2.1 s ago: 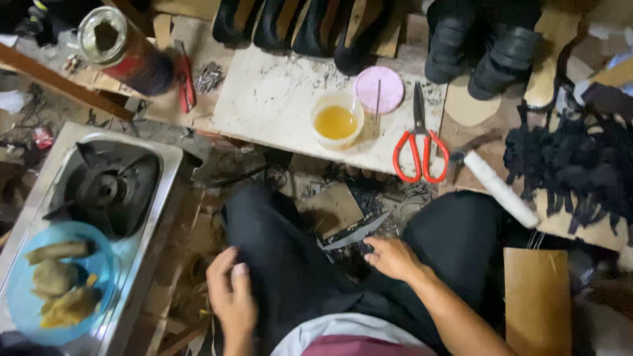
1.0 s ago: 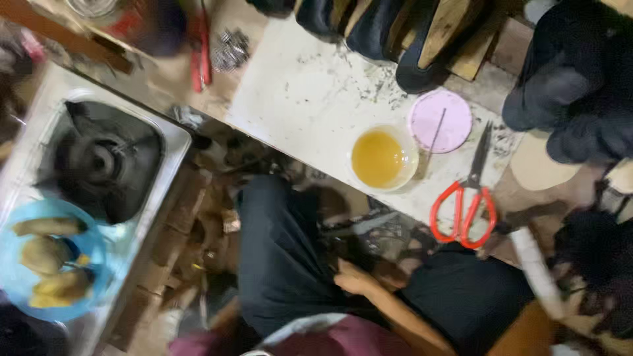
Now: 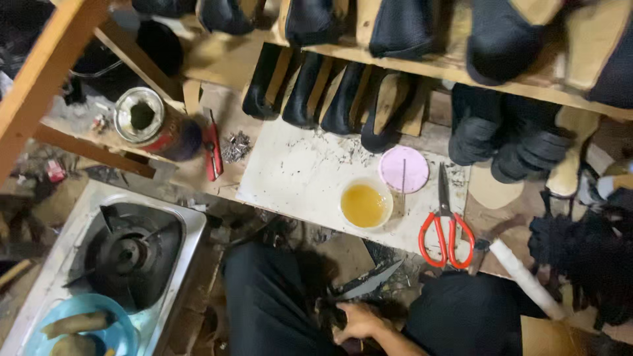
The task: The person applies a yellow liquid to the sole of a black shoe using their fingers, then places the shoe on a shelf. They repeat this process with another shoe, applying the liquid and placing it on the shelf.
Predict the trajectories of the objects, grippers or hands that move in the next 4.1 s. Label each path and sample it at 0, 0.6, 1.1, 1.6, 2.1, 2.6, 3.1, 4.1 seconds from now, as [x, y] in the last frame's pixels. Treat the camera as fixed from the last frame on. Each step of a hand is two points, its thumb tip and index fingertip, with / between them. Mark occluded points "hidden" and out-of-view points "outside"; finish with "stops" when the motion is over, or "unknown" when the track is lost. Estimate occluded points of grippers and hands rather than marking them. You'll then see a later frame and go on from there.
black shoe on a wooden last: [611, 54] [611, 54] [611, 54] [611, 54] [611, 54] [611, 54] [628, 1] [371, 266]
left hand: [265, 305]/[263, 310] [297, 310]/[312, 268] [361, 300]/[375, 275] [341, 285]/[344, 255] [294, 244]/[295, 234] [293, 235]/[294, 226] [287, 236]/[287, 229] [325, 304]/[343, 252]
right hand: [327, 345]/[329, 303] [322, 338]/[331, 284] outside/[348, 311] [392, 247]/[411, 206] [452, 16]/outside [467, 45]/outside [514, 50]/outside [376, 326]/[381, 291]

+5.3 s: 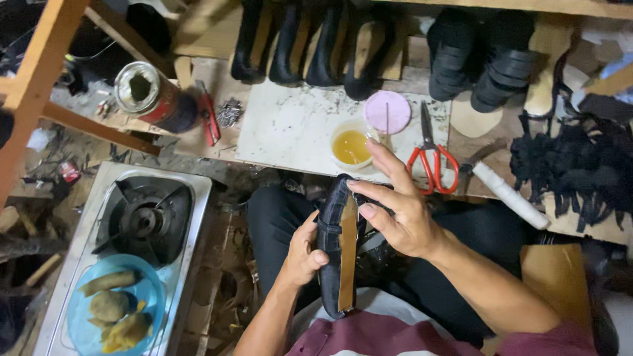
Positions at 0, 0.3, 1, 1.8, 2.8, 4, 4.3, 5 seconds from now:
black shoe on a wooden last: [338, 245] [347, 247] [347, 247] [306, 228] [344, 244] [310, 228] [317, 219] [338, 211]
left hand: [324, 258]/[337, 209] [335, 257]/[349, 212] [339, 260]/[348, 212] [280, 230]/[304, 207] [323, 243]/[337, 208] [287, 239]/[306, 206] [297, 233]/[306, 199] [321, 226]/[326, 192]
right hand: [367, 206]/[354, 185] [369, 207]/[356, 186] [365, 219]/[355, 202] [346, 163]/[349, 140] [356, 220]/[340, 205] [349, 165]/[362, 144] [363, 182]/[365, 188] [350, 273]/[334, 260]

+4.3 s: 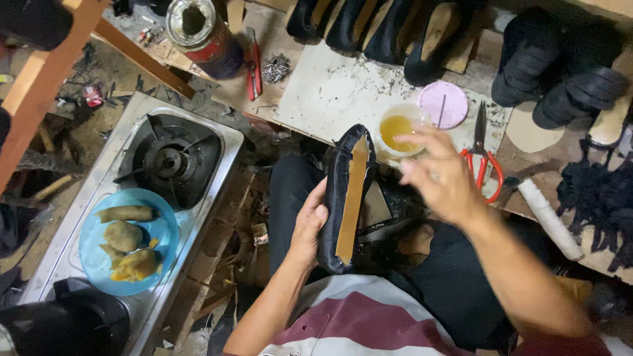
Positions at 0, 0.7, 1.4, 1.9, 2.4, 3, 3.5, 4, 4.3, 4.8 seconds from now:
black shoe on a wooden last: [347, 199] [370, 196] [359, 199] [353, 191] [361, 192] [358, 193] [346, 183] [316, 220] [325, 221] [336, 227]
left hand: [324, 208]/[335, 177] [350, 207]/[357, 174] [333, 198]/[350, 176] [325, 194]/[341, 171] [334, 191]/[349, 171] [331, 187]/[351, 169] [325, 200]/[325, 165] [283, 199]/[343, 193] [303, 198]/[329, 177] [317, 213]/[340, 184]
right hand: [401, 173]/[400, 179] [371, 260]/[358, 244] [397, 179]/[402, 169] [404, 159]/[414, 161] [352, 269]/[339, 248] [357, 280]/[345, 261] [367, 273]/[376, 231] [394, 197]/[398, 154] [384, 158]/[400, 135] [388, 187]/[381, 169]

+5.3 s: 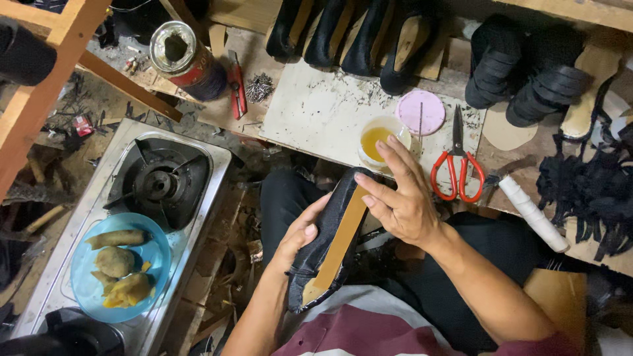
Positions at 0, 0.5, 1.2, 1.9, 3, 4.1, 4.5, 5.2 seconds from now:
black shoe on a wooden last: [331, 239] [333, 239] [330, 240] [321, 233] [338, 230] [342, 214] [343, 216] [338, 221]
left hand: [313, 229]/[334, 197] [318, 232]/[335, 198] [309, 226]/[328, 197] [301, 224]/[313, 191] [313, 220]/[327, 189] [321, 221]/[324, 180] [324, 219]/[324, 183] [315, 225]/[322, 186]
right hand: [366, 197]/[357, 178] [371, 196]/[364, 180] [364, 197]/[361, 180] [371, 180]/[376, 176] [366, 212]/[362, 194] [347, 253]/[335, 234] [342, 267]/[333, 251] [369, 215]/[364, 199]

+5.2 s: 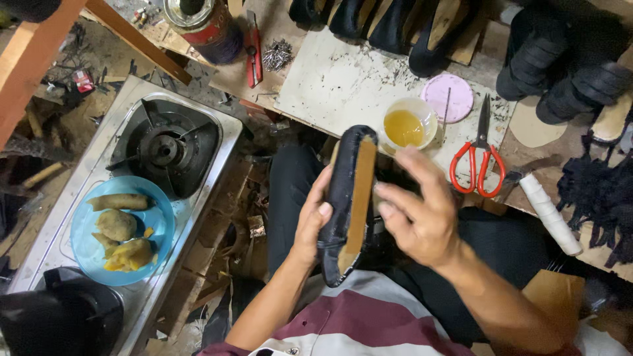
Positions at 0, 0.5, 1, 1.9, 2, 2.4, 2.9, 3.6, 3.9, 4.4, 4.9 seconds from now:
black shoe on a wooden last: [349, 205] [329, 204] [355, 195] [339, 201] [340, 202] [344, 198] [352, 202] [356, 210] [357, 209] [354, 205] [348, 207]
left hand: [326, 206]/[335, 167] [300, 205]/[321, 171] [330, 196]/[341, 160] [316, 192]/[333, 167] [316, 192]/[333, 168] [319, 190]/[338, 166] [330, 193]/[345, 172] [331, 195]/[357, 183] [331, 194]/[354, 180] [334, 196]/[347, 174] [324, 209]/[334, 175]
right hand: [384, 201]/[381, 184] [394, 141]/[412, 136] [350, 245]/[341, 220] [384, 151]/[399, 125] [384, 152]/[401, 128] [390, 192]/[391, 192] [348, 261]/[336, 241] [347, 276]/[340, 258] [348, 280]/[343, 264] [351, 268]/[342, 248] [379, 209]/[378, 194]

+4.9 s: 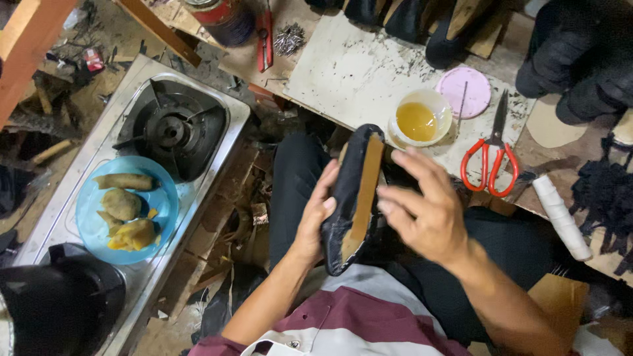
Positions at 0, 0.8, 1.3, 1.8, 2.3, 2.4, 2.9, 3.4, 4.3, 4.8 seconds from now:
black shoe on a wooden last: [353, 199] [339, 198] [355, 203] [351, 202] [353, 197] [352, 196] [349, 202] [337, 222] [372, 190] [565, 97]
left hand: [329, 199]/[341, 166] [315, 194]/[334, 164] [329, 199]/[351, 169] [324, 196]/[347, 171] [330, 189]/[348, 166] [328, 187]/[347, 165] [323, 189]/[347, 172] [286, 183]/[344, 199] [310, 167]/[321, 157] [299, 152]/[304, 140]
right hand: [385, 203]/[384, 187] [408, 154]/[418, 153] [359, 237]/[347, 218] [377, 209]/[374, 186] [353, 258]/[350, 234] [348, 260]/[346, 235] [369, 238]/[371, 201] [400, 258]/[408, 192] [429, 250]/[420, 190] [558, 222]/[614, 146]

